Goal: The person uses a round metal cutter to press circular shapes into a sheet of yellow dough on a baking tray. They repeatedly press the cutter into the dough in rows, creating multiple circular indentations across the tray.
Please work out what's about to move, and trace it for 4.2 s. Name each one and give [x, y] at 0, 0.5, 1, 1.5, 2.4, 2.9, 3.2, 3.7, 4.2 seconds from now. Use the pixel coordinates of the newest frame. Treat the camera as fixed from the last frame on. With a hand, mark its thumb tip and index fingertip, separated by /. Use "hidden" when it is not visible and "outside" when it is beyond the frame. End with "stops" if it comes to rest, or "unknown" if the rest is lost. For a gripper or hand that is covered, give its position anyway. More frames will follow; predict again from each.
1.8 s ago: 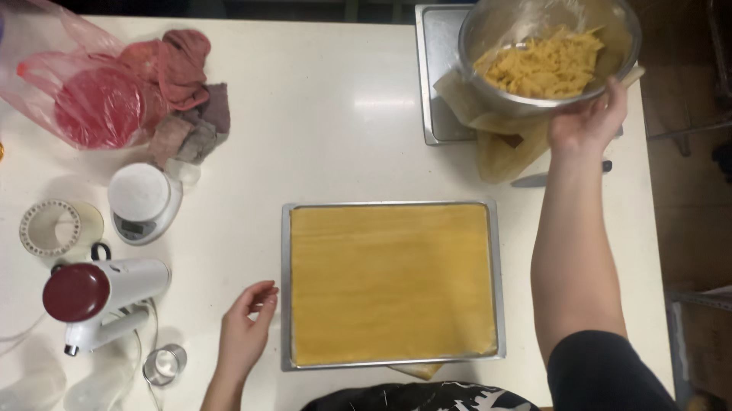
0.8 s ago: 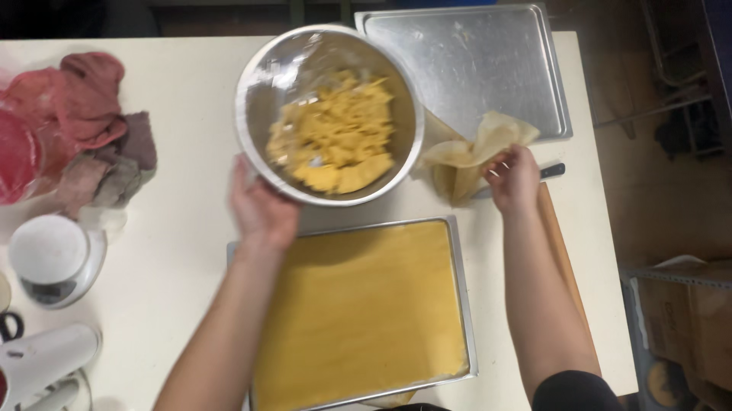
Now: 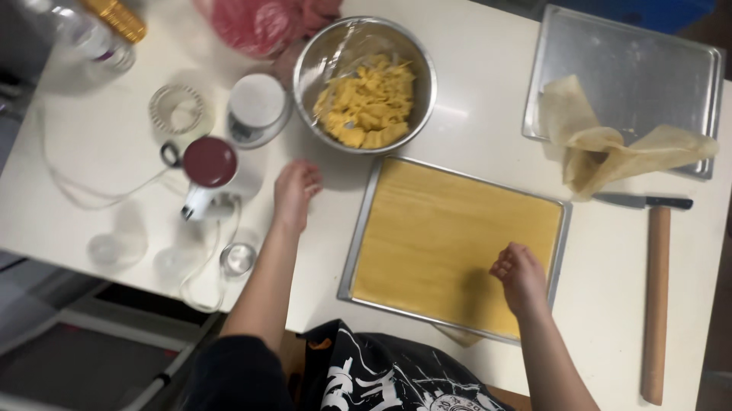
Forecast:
round metal cutter: [238, 259] [263, 260] [372, 291] [545, 337] [587, 323] [457, 219] [432, 209] stops
baking tray with yellow dough sheet: [455, 250] [455, 250] [455, 250] [455, 250] [470, 264] [490, 267] [495, 274] stops
left hand: [299, 159]/[307, 157] [269, 276]/[244, 246] [370, 312]/[379, 258] [397, 226]/[387, 208] [380, 233]/[374, 232] [414, 201]/[399, 174] [407, 207]/[402, 191] stops
right hand: [515, 244]/[509, 252] [366, 269]/[363, 270] [357, 319]/[372, 265] [530, 333]/[554, 325] [602, 319]/[591, 313] [445, 230]/[471, 200] [425, 221]/[438, 185] [424, 223]/[436, 185] [419, 220]/[439, 178]

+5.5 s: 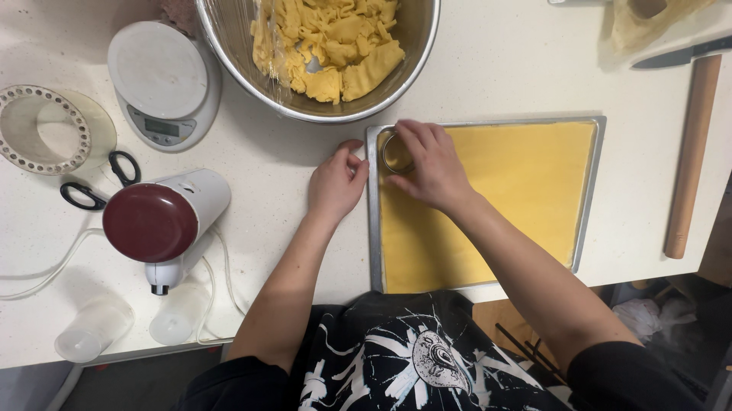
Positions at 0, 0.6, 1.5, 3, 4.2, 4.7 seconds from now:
round metal cutter: [398, 152] [397, 152] [397, 153] [437, 153] stops
left hand: [366, 164]/[362, 146] [347, 154]/[359, 144] stops
right hand: [392, 181]/[400, 125] [359, 159]/[397, 104] [405, 182]/[398, 137] [433, 177]/[442, 132] [434, 178]/[439, 129] [430, 174]/[440, 125]

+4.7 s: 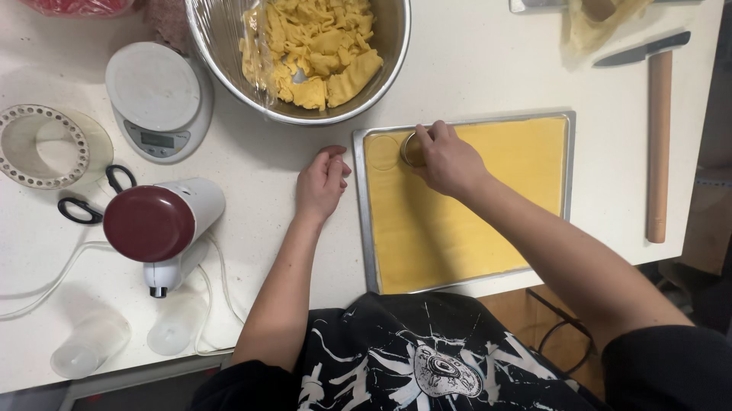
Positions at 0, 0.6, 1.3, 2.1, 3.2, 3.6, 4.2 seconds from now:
round metal cutter: [417, 150] [418, 150] [462, 139] [453, 143] [450, 146] stops
right hand: [416, 172]/[421, 126] [421, 174]/[416, 132] [456, 164]/[464, 120] [455, 170]/[454, 127] [451, 168]/[447, 123] [452, 169]/[454, 124] [453, 164]/[449, 138]

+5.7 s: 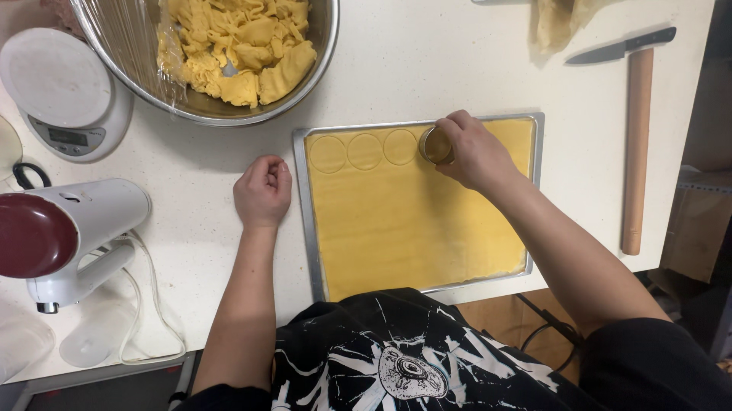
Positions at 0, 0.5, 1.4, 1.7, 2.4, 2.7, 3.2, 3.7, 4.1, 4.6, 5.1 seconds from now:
round metal cutter: [437, 144] [435, 143] [435, 146] [437, 143] [475, 140] [472, 142] [469, 142] [472, 141] [474, 142] [517, 134] [510, 134]
right hand: [441, 170]/[437, 124] [441, 168]/[436, 120] [438, 165]/[429, 129] [435, 162]/[451, 140] [471, 168]/[473, 123] [471, 168]/[471, 124] [470, 167]/[467, 120] [474, 163]/[473, 124] [469, 167]/[478, 130] [508, 159]/[512, 116] [507, 159]/[504, 116]

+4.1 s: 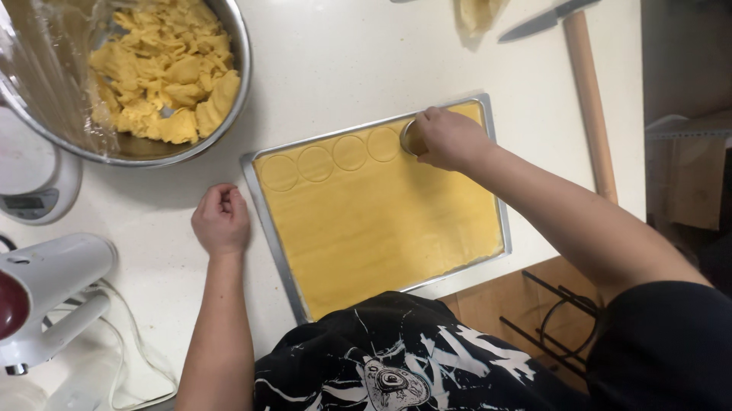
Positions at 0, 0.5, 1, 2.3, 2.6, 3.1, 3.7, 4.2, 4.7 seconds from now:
round metal cutter: [416, 137] [455, 123] [449, 125] [476, 118] [486, 169] [363, 124] [297, 101] [219, 75] [219, 75]
clear plastic wrap: [48, 82] [48, 82] [48, 82] [48, 82] [48, 82] [36, 64] [26, 10] outside outside
left hand: [233, 190]/[234, 191] [232, 191]/[234, 192] [232, 191]/[232, 191] [236, 188]/[236, 188] [237, 183]/[236, 183] [91, 145]/[75, 139] [112, 126]/[122, 102] [76, 52]/[106, 44] [40, 19]/[27, 2]
right hand: [425, 162]/[427, 124] [460, 148]/[455, 106] [460, 148]/[449, 108] [467, 143]/[479, 115] [476, 181]/[498, 158] [370, 133]/[388, 94] outside outside outside

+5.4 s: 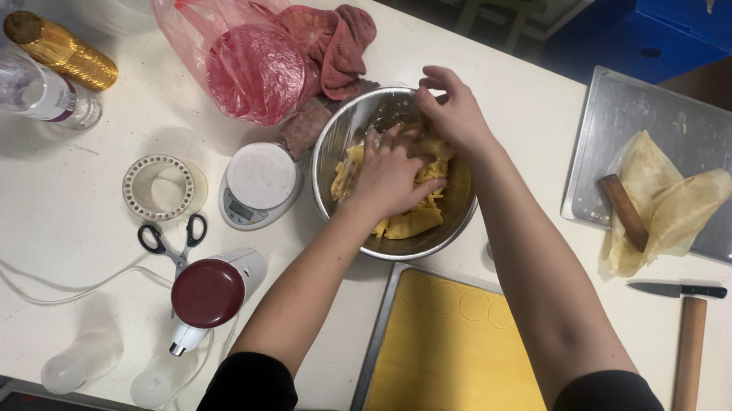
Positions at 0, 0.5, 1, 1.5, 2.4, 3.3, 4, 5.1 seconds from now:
steel bowl of dough scraps: [395, 174] [395, 174] [395, 174] [396, 204] [410, 191] [404, 184] [403, 195] [403, 195]
clear plastic wrap: [375, 128] [390, 130] [413, 152] [412, 186] [417, 188] [405, 183] [406, 190] [406, 190]
left hand: [438, 184]/[426, 164] [367, 144]/[368, 138] [447, 227]/[430, 224] [494, 234]/[482, 232] [445, 293]/[450, 288] [365, 220]/[355, 224] [316, 237]/[322, 242] [361, 274]/[351, 235]
right hand: [414, 89]/[427, 68] [443, 137]/[446, 145] [505, 103]/[492, 119] [515, 128]/[510, 143] [481, 179]/[474, 177] [469, 145]/[475, 145] [484, 128]/[481, 105] [485, 229]/[478, 213]

